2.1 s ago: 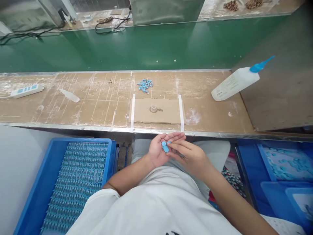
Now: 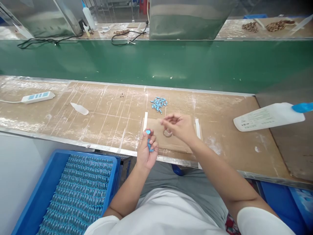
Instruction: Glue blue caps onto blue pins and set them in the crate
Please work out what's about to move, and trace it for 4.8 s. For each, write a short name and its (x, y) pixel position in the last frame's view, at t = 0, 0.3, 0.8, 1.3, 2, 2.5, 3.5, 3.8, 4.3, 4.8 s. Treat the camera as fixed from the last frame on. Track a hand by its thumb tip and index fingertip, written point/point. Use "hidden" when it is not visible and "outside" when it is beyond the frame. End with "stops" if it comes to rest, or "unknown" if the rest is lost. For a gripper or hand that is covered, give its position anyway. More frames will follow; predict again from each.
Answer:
round blue cap: (148, 132) (145, 130) (146, 135) (150, 138) (156, 139) (156, 137) (168, 149) stops
round blue cap: (149, 145) (145, 142) (145, 147) (148, 152) (153, 154) (153, 153) hidden hidden hidden hidden
round blue cap: (151, 149) (146, 146) (146, 152) (149, 156) (154, 156) (153, 155) hidden hidden hidden hidden
small blue pin: hidden hidden (169, 105) (180, 113) (172, 131) (170, 132) (174, 148) (174, 148) stops
left hand: (146, 131)/(148, 130) (144, 131)/(143, 127) (144, 136)/(144, 133) (148, 140)/(148, 136) (155, 140)/(155, 137) (154, 140)/(154, 135) (168, 149)/(171, 146) (168, 150)/(170, 148) (167, 150)/(170, 148) (168, 152)/(171, 150)
right hand: (161, 119)/(164, 119) (167, 100)/(169, 100) (171, 106)/(170, 104) (179, 113)/(180, 112) (174, 132)/(173, 129) (172, 133)/(170, 132) (176, 151)/(179, 144) (175, 151)/(177, 144) (173, 152)/(176, 146) (172, 154)/(175, 149)

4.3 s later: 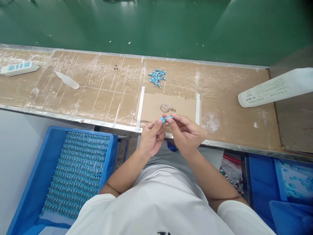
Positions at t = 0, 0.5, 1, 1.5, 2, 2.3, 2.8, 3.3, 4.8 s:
round blue cap: (163, 120) (163, 120) (169, 125) (175, 124) (176, 128) (174, 131) (171, 144) (172, 147) (157, 129)
small blue pin: (169, 117) (168, 120) (175, 127) (180, 127) (183, 129) (181, 128) (176, 136) (175, 139) (164, 127)
left hand: (162, 119)/(166, 119) (163, 121)/(167, 121) (169, 126)/(172, 125) (176, 128)/(177, 122) (177, 133)/(178, 124) (180, 136)/(176, 128) (179, 149)/(167, 142) (174, 152)/(169, 143) (158, 137)/(157, 133)
right hand: (168, 122)/(172, 115) (167, 124)/(171, 117) (173, 129)/(177, 125) (178, 129)/(184, 126) (181, 131)/(188, 128) (178, 133)/(184, 126) (174, 146)/(175, 131) (173, 145)/(174, 134) (159, 130)/(165, 127)

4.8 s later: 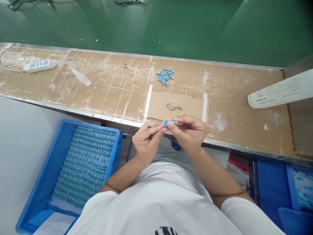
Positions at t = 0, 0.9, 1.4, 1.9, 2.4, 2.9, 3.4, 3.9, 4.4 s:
round blue cap: (164, 123) (136, 100) (127, 92) stops
round blue cap: hidden (114, 129) (113, 127) (125, 127) (137, 122) (142, 124) (141, 119) (145, 119) (149, 119)
round blue cap: hidden (113, 130) (112, 129) (125, 129) (134, 134) (137, 132) (139, 131) (142, 129) (145, 130)
small blue pin: (171, 122) (129, 89) stops
small blue pin: hidden hidden hidden hidden hidden hidden hidden (166, 83) (182, 82)
left hand: (165, 131)/(165, 126) (109, 121)/(109, 116) (106, 120)/(111, 112) (122, 117)/(130, 110) (136, 122)/(138, 117) (140, 124)/(142, 119) (142, 121)/(139, 117) (144, 120)/(143, 116) (148, 120)/(147, 116)
right hand: (167, 124)/(173, 121) (128, 91)/(127, 89) (128, 94)/(128, 85) (130, 127)/(126, 122) (139, 122)/(140, 114) (142, 126)/(142, 116) (167, 88)/(170, 85) (167, 86)/(167, 86) (183, 86)/(181, 85)

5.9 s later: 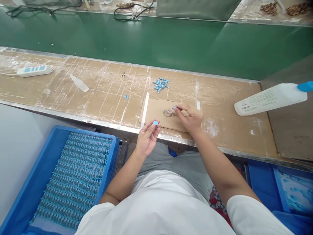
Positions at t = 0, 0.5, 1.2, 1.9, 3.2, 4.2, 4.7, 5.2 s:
round blue cap: (156, 123) (163, 123) (162, 125) (162, 126) (163, 128) (164, 149) (167, 148) (154, 134)
round blue cap: hidden hidden hidden hidden (153, 135) hidden hidden (141, 137)
small blue pin: (174, 108) (171, 120) (168, 124) (168, 125) (170, 125) (171, 142) (174, 142) (156, 128)
left hand: (154, 125)/(155, 121) (163, 123)/(163, 120) (162, 126)/(162, 123) (162, 128)/(161, 123) (165, 130)/(162, 126) (169, 152)/(161, 146) (171, 150)/(164, 144) (155, 138)/(150, 132)
right hand: (175, 109)/(175, 107) (174, 123)/(177, 116) (171, 127)/(174, 122) (169, 129)/(172, 123) (168, 129)/(173, 122) (167, 148)/(166, 136) (170, 145)/(171, 136) (154, 130)/(153, 121)

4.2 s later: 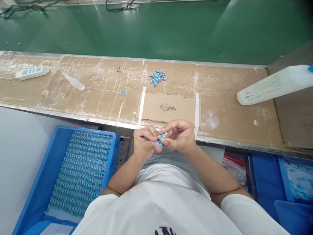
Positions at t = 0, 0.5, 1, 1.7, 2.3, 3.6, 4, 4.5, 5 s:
round blue cap: (159, 144) (161, 142) (150, 129) (135, 107) (127, 95) stops
round blue cap: hidden hidden (134, 132) (116, 134) (118, 132) (136, 124) (134, 120) (139, 121) (142, 119)
small blue pin: (163, 136) (166, 136) (148, 123) (126, 94) stops
small blue pin: hidden hidden hidden hidden hidden hidden hidden (165, 80) (174, 90)
left hand: (161, 146)/(154, 140) (163, 144)/(157, 138) (147, 133)/(144, 127) (112, 124)/(117, 120) (112, 123)/(119, 116) (135, 125)/(138, 120) (134, 121)/(133, 118) (138, 121)/(137, 118) (142, 120)/(140, 117)
right hand: (159, 142)/(159, 131) (162, 139)/(163, 130) (147, 125)/(146, 116) (127, 95)/(128, 91) (120, 121)/(119, 116) (137, 122)/(142, 119) (166, 85)/(169, 84) (165, 80)/(167, 80) (176, 89)/(174, 90)

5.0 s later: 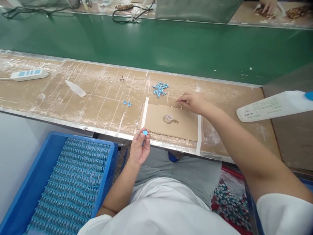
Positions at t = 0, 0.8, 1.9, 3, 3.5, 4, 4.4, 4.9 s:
round blue cap: (145, 133) (152, 132) (157, 130) (164, 136) (164, 136) (166, 137) (167, 138) (166, 147)
small blue pin: (177, 103) (176, 115) (181, 117) (170, 134) (170, 135) (173, 137) (173, 138) (171, 143)
left hand: (145, 134)/(143, 130) (152, 134)/(150, 129) (156, 131)/(157, 128) (164, 137)/(164, 134) (164, 138)/(164, 133) (167, 139)/(167, 134) (167, 140)/(167, 136) (168, 149)/(162, 146)
right hand: (179, 102)/(176, 102) (178, 115)/(179, 112) (183, 118)/(186, 112) (171, 137)/(174, 133) (169, 139)/(172, 134) (171, 140)/(176, 135) (170, 141)/(175, 137) (169, 145)/(171, 141)

